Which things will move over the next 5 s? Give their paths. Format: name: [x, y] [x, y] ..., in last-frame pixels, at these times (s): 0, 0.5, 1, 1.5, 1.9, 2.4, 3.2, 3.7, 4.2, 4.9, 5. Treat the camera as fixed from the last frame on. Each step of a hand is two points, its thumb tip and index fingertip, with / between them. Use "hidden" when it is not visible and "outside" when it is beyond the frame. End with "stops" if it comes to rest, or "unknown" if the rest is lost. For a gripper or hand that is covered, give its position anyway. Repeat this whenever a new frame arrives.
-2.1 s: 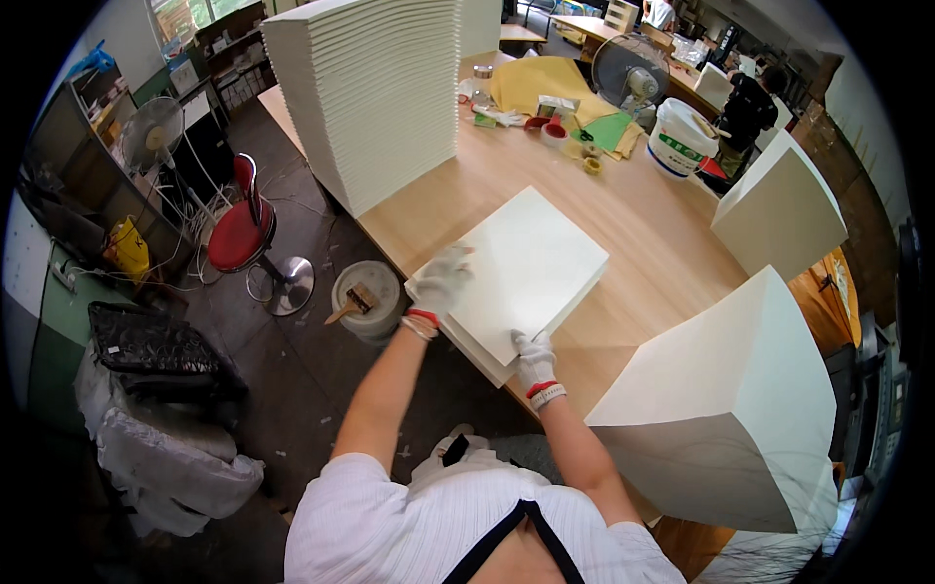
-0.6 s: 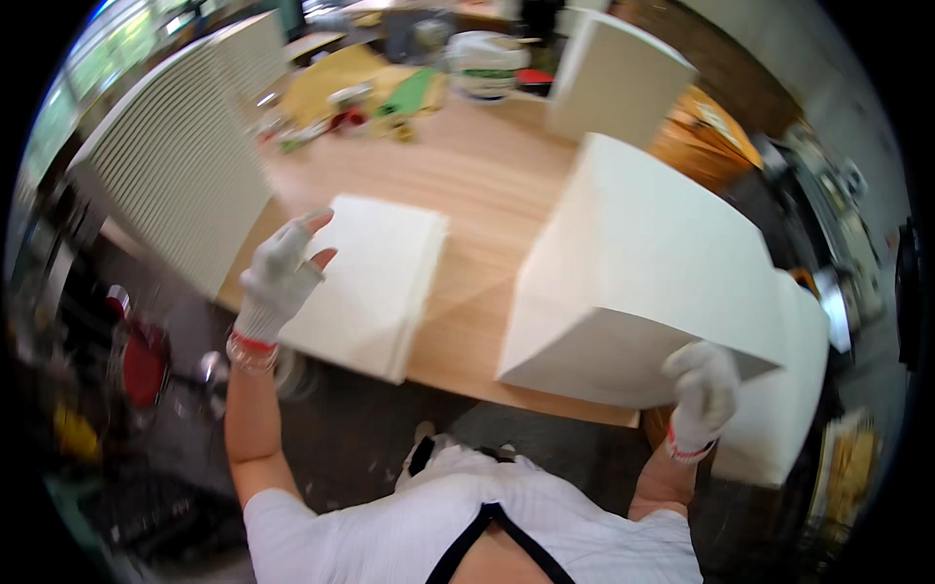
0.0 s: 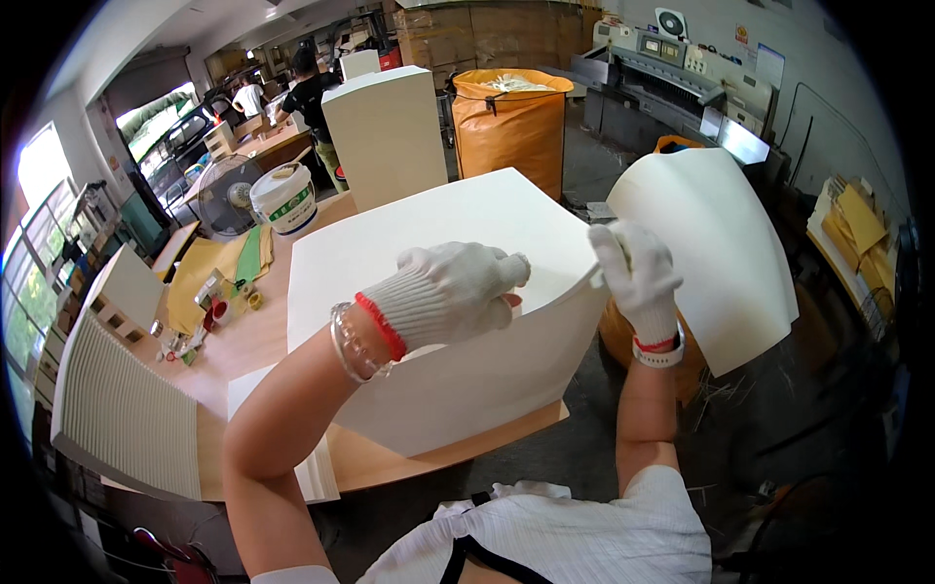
left hand: [495, 305]/[501, 288] [505, 301]/[497, 289] [515, 305]/[514, 276] [507, 299]/[528, 266] [507, 300]/[531, 273] [501, 302]/[530, 273] [503, 300]/[531, 278] [514, 303]/[537, 273] [500, 298]/[533, 273] [503, 299]/[532, 277] [506, 304]/[533, 277]
right hand: [593, 245]/[600, 240] [572, 212]/[569, 212] [581, 211]/[575, 212] [582, 214]/[580, 218] [582, 212]/[581, 224] [580, 211]/[581, 228] [577, 215]/[578, 224] [578, 214]/[579, 224] [580, 216]/[581, 227] [580, 214]/[587, 240] [580, 212]/[588, 240]

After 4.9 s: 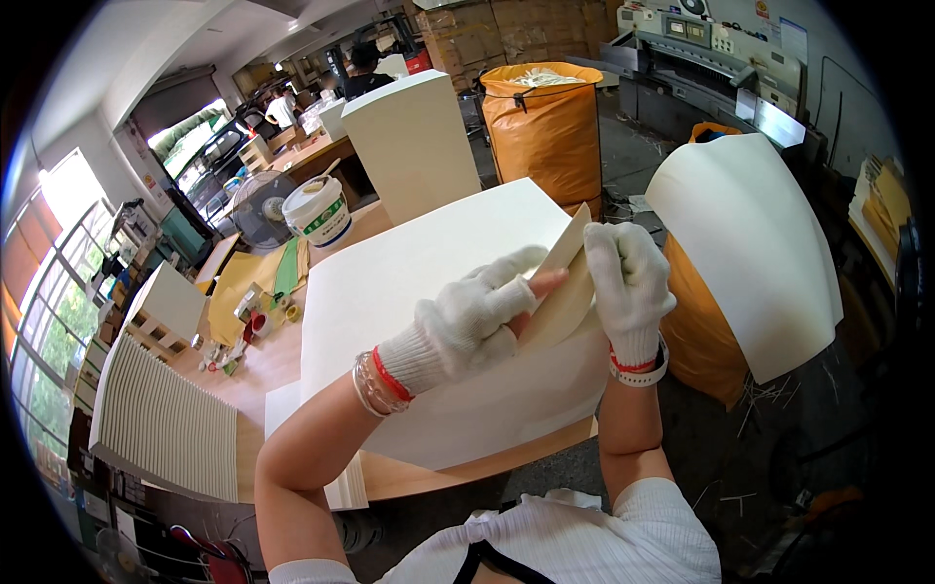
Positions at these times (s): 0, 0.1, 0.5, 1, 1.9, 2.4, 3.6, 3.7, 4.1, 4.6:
batch of white paper sheets: [434, 277] [434, 277] [437, 279] [423, 287] [115, 409] [266, 447] [284, 458] [282, 459] [291, 398] [291, 398]
batch of white paper sheets: hidden hidden hidden hidden [398, 314] [398, 314] [398, 314] [398, 314] [398, 314] [445, 281]
left hand: [513, 327]/[542, 304] [516, 332]/[543, 305] [526, 339]/[541, 300] [527, 328]/[536, 285] [147, 394]/[115, 385] [296, 452]/[287, 439] [294, 508]/[296, 503] [294, 509]/[294, 503] [257, 460]/[244, 443] [470, 363]/[485, 333]
right hand: [594, 231]/[604, 260] [594, 229]/[606, 259] [608, 231]/[610, 250] [543, 325]/[536, 301] [284, 462]/[262, 414] [350, 461]/[354, 450] [370, 505]/[362, 482] [369, 505]/[362, 481] [436, 428]/[421, 411] [611, 281]/[629, 275]

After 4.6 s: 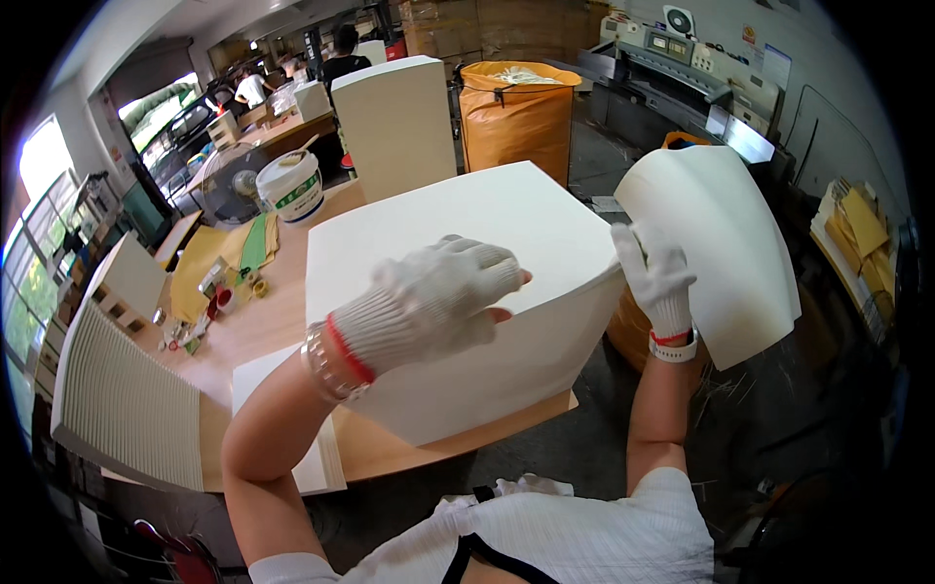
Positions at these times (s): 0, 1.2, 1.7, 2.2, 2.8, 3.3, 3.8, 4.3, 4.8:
left hand: [488, 312]/[505, 282] [521, 303]/[543, 262] [523, 296]/[533, 277] [518, 294]/[544, 269] [527, 295]/[552, 264] [531, 296]/[555, 263] [530, 288]/[558, 263] [515, 287]/[552, 266] [532, 293]/[554, 262]
right hand: [605, 249]/[619, 246] [597, 212]/[596, 201] [599, 208]/[598, 216] [594, 218]/[598, 196] [597, 215]/[599, 198] [597, 214]/[597, 202] [598, 212]/[597, 211] [600, 210]/[600, 218] [600, 211]/[601, 221]

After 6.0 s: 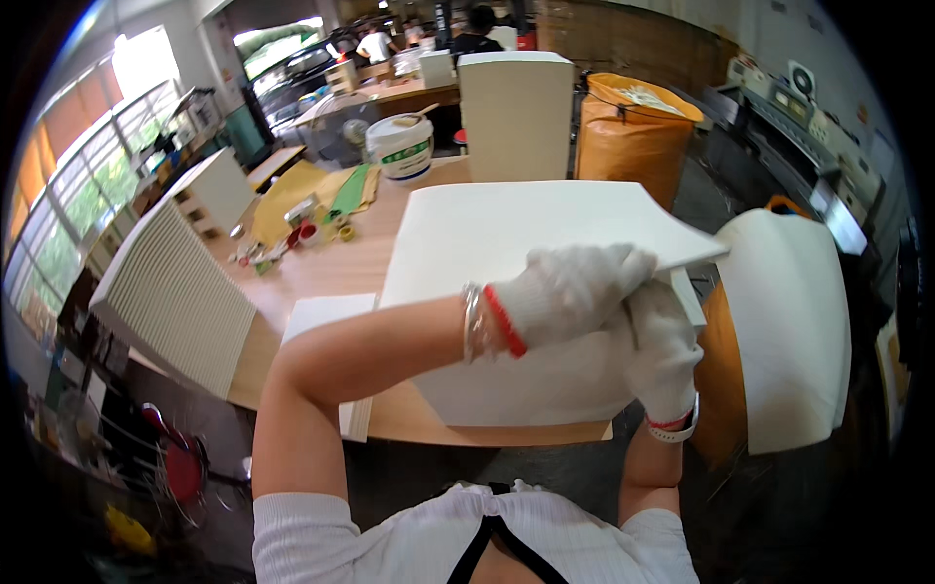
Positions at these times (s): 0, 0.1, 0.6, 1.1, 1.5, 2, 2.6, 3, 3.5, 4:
batch of white paper sheets: [541, 238] [546, 195] [299, 165] [351, 202] [335, 353] [332, 365] stops
left hand: [606, 284]/[632, 246] [563, 196]/[573, 149] [204, 157]/[192, 142] [319, 286]/[291, 260] [291, 385]/[285, 372] [281, 426]/[282, 411] [280, 423]/[280, 414] [258, 370]/[248, 352] [553, 318]/[577, 292] [604, 301]/[602, 298]
right hand: [611, 318]/[613, 293] [515, 353]/[511, 323] [384, 367]/[377, 330] [402, 361]/[383, 348] [359, 390]/[369, 378] [362, 439]/[365, 416] [363, 439]/[363, 415] [421, 433]/[419, 423] [698, 309]/[706, 313] [683, 254]/[683, 246]

